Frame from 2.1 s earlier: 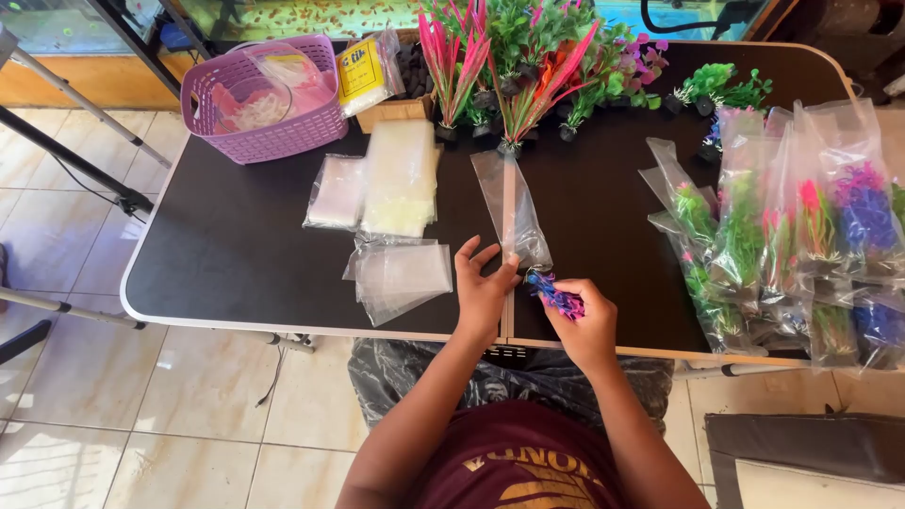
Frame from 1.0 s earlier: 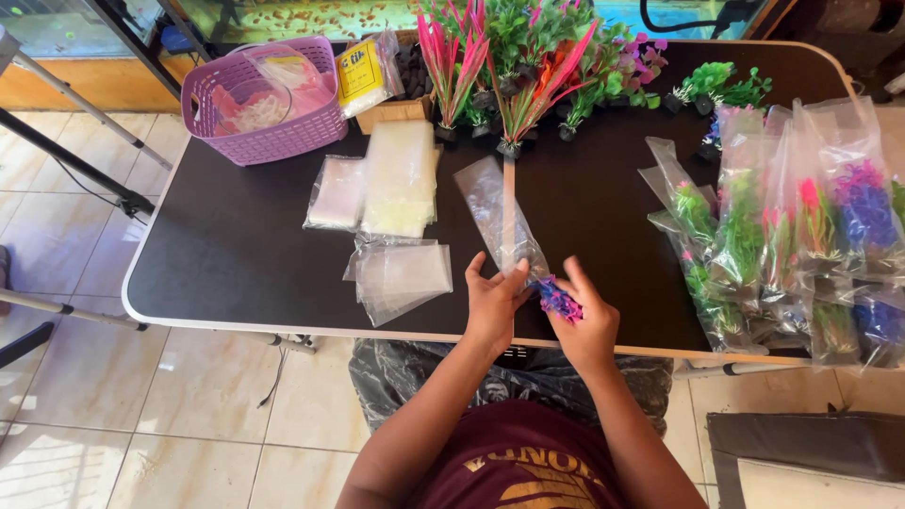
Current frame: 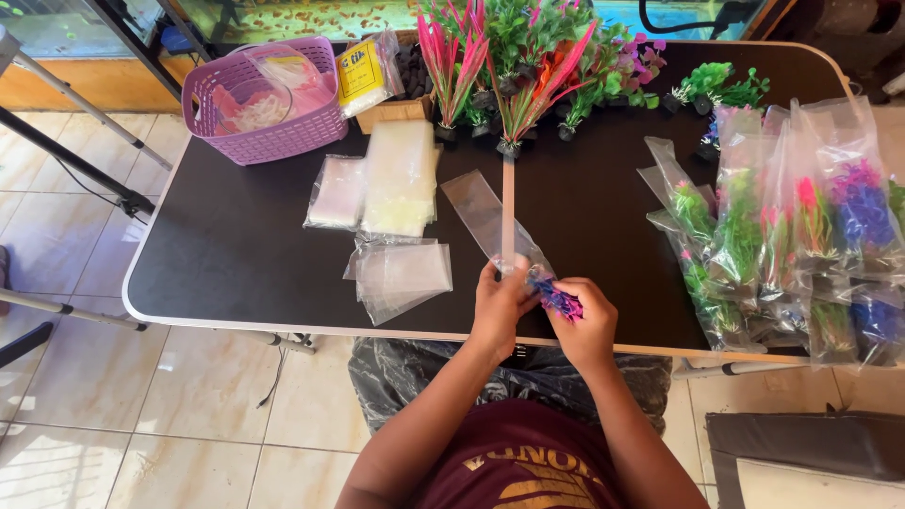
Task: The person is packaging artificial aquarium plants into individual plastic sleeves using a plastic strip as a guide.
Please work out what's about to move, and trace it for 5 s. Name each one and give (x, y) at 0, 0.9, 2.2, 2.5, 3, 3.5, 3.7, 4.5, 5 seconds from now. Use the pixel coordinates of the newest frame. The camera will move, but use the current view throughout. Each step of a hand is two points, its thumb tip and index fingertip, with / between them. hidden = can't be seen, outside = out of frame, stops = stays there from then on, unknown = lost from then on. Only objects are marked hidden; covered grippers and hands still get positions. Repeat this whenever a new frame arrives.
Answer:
blue and pink artificial plant: (554, 296) (548, 291) (543, 276) (541, 276) (541, 275) (523, 267) (524, 266) (515, 264) (516, 261)
left hand: (524, 259)/(500, 255) (531, 260)/(514, 245) (548, 271)/(532, 250) (545, 274)/(525, 252) (553, 286)/(536, 255) (537, 266)/(519, 253) (547, 270)/(526, 256) stops

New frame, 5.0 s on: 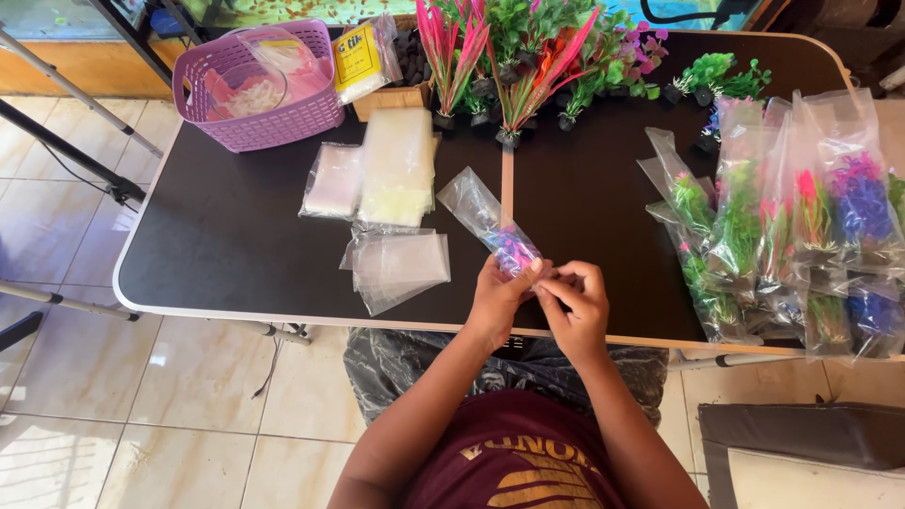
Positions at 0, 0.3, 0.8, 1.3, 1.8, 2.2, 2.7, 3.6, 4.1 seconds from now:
blue and pink artificial plant: (515, 253) (511, 246) (514, 239) (520, 244) (516, 262) (521, 258) (523, 253) (479, 242) (496, 256)
clear plastic sleeve: (492, 228) (496, 231) (507, 232) (520, 240) (508, 248) (514, 251) (521, 253) (510, 250) (526, 257)
left hand: (542, 259)/(526, 252) (541, 260)/(527, 254) (551, 266)/(534, 253) (482, 219)/(524, 237) (494, 223)/(501, 228) (515, 238)/(516, 241) (526, 245)/(525, 246) (459, 227)/(451, 239) (462, 248)/(457, 245)
right hand: (539, 282)/(538, 281) (537, 284)/(534, 282) (523, 298)/(526, 258) (550, 291)/(541, 285) (543, 289)/(542, 283) (539, 288)/(541, 285) (540, 286)/(542, 285) (565, 279)/(562, 282) (624, 265)/(609, 268)

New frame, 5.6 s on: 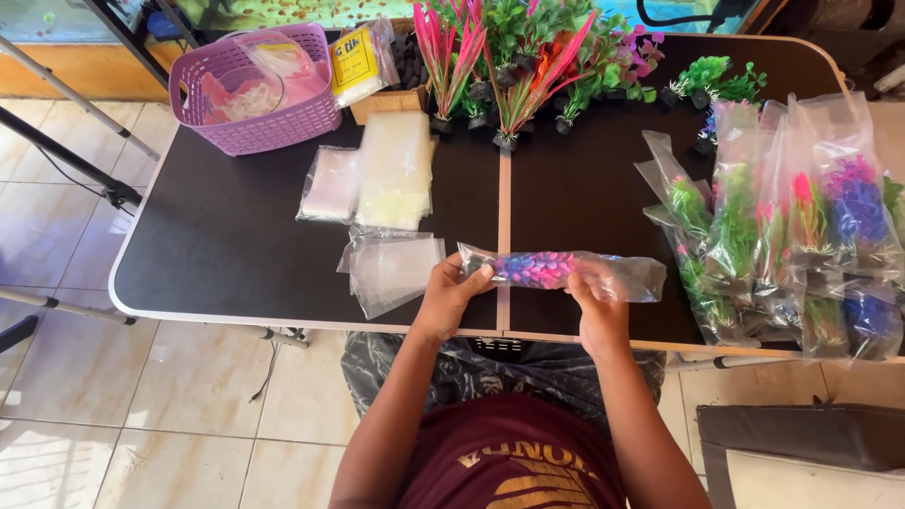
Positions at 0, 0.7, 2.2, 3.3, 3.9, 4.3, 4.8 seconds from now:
blue and pink artificial plant: (529, 269) (536, 271) (529, 263) (563, 282) (511, 306) (493, 296) (507, 289)
clear plastic sleeve: (560, 271) (564, 275) (558, 260) (589, 257) (500, 281) (479, 270) (488, 266)
left hand: (495, 266)/(494, 251) (501, 267)/(497, 251) (489, 265)/(485, 252) (511, 299)/(512, 273) (493, 263)/(486, 272) (465, 248)/(463, 259) (455, 247)/(457, 254)
right hand: (570, 273)/(575, 262) (580, 269)/(584, 257) (586, 277)/(593, 235) (578, 275)/(578, 268) (508, 323)/(513, 286) (519, 319)/(519, 279) (506, 326)/(521, 282)

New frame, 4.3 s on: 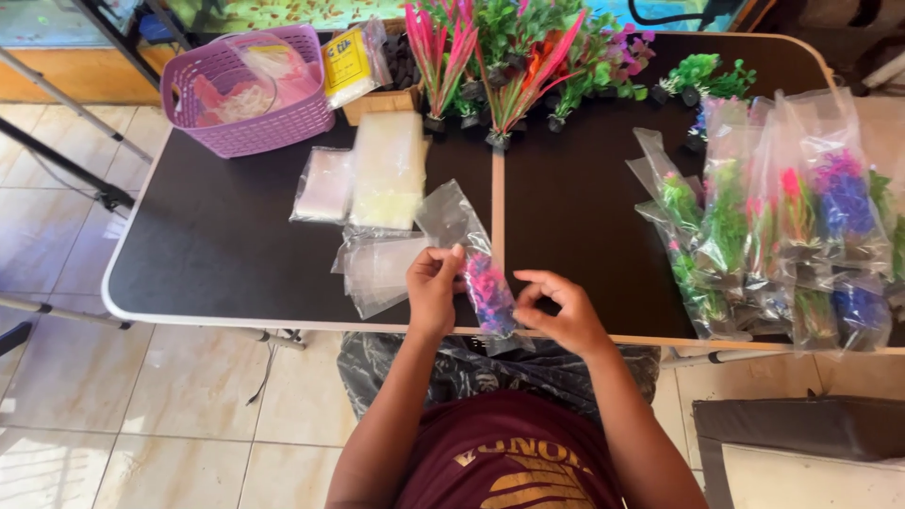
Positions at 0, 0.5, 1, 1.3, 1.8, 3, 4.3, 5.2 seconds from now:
blue and pink artificial plant: (488, 294) (501, 287) (777, 211) outside outside (893, 179) (883, 185) (883, 185)
clear plastic sleeve: (474, 269) (482, 265) (785, 175) outside (904, 148) (885, 155) (877, 162) (877, 162)
left hand: (460, 247)/(458, 258) (450, 246)/(452, 252) (448, 248)/(454, 248) (454, 249)/(459, 250) (458, 249)/(463, 250) (460, 252)/(464, 251) (481, 261)/(483, 251) (459, 279)/(430, 264)
right hand: (514, 317)/(513, 276) (501, 324)/(516, 280) (737, 242)/(787, 219) outside (899, 161)/outside (887, 185)/outside (548, 282)/(548, 268) (544, 285)/(546, 270)

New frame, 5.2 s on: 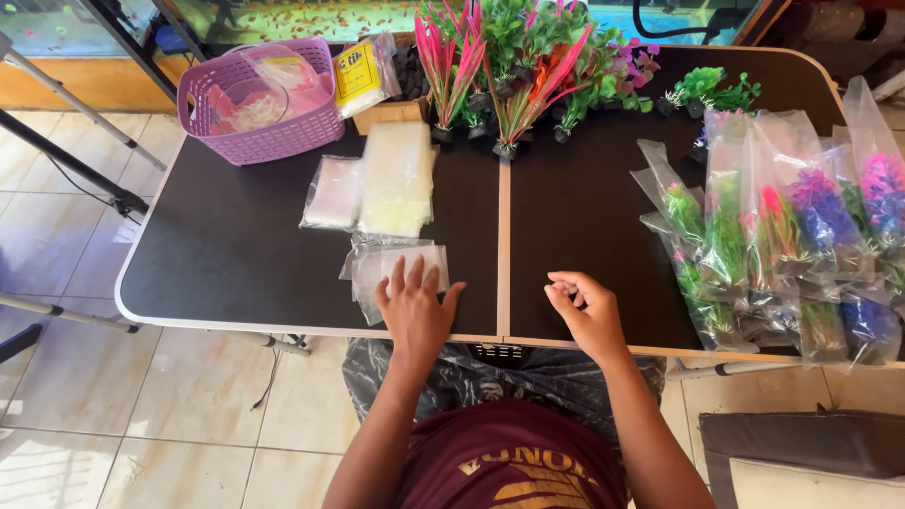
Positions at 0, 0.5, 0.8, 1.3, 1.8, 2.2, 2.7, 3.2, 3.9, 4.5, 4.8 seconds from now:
flat pack of clear plastic sleeves: (396, 277) (417, 279) (453, 281) (454, 284) (433, 281) (417, 277) (380, 284) stops
clear plastic sleeve: hidden hidden hidden (492, 286) (543, 272) (571, 295) (560, 289) (544, 264) (496, 231) (507, 228) (513, 226)
left hand: (464, 284)/(436, 270) (470, 283)/(475, 281) (505, 302)/(507, 298) (465, 287)/(469, 263) (443, 297)/(426, 259) (492, 310)/(490, 277) (456, 274)/(447, 256) (517, 307)/(520, 267) (531, 307)/(502, 269) (511, 288)/(503, 286) (507, 290)/(507, 289)
right hand: (549, 291)/(550, 277) (530, 295)/(535, 275) (499, 317)/(508, 272) (515, 307)/(513, 290) (584, 270)/(594, 257) (598, 266)/(610, 259) (589, 261)/(600, 260) (572, 259)/(573, 242) (531, 284)/(524, 271) (527, 289)/(518, 277) (521, 289)/(518, 278)

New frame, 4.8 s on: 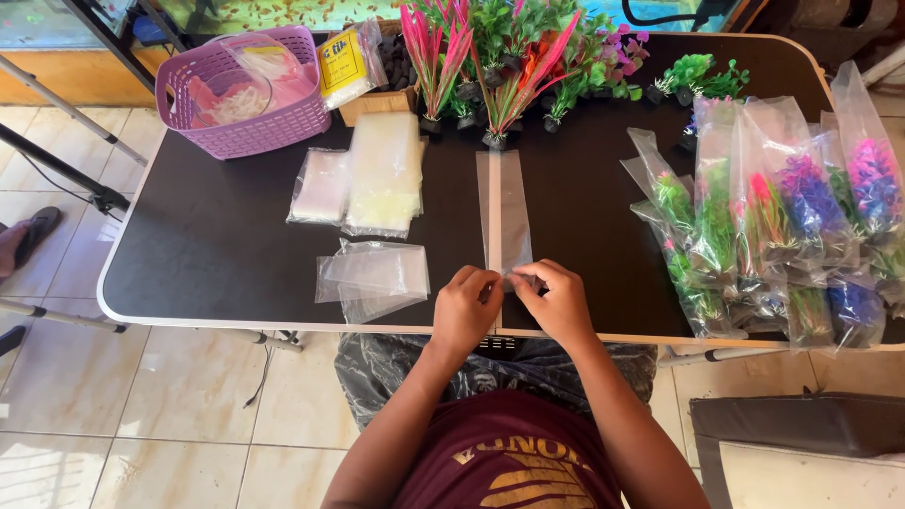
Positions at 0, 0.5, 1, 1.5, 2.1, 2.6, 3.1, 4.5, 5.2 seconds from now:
blue and pink artificial plant: (696, 120) (696, 120) (696, 120) (696, 120) (696, 120) (701, 115) (705, 117) (663, 124) (653, 148)
left hand: (498, 282)/(498, 282) (492, 280)/(495, 276) (494, 286)/(506, 285) (505, 276)/(512, 273) (504, 271)/(509, 265) stops
right hand: (513, 281)/(510, 270) (518, 280)/(518, 268) (511, 278)/(516, 268) (553, 242)/(560, 234) (655, 114)/(678, 122) (679, 130)/(733, 136) (683, 129)/(706, 124) (663, 81)/(713, 83) (653, 109)/(678, 100)

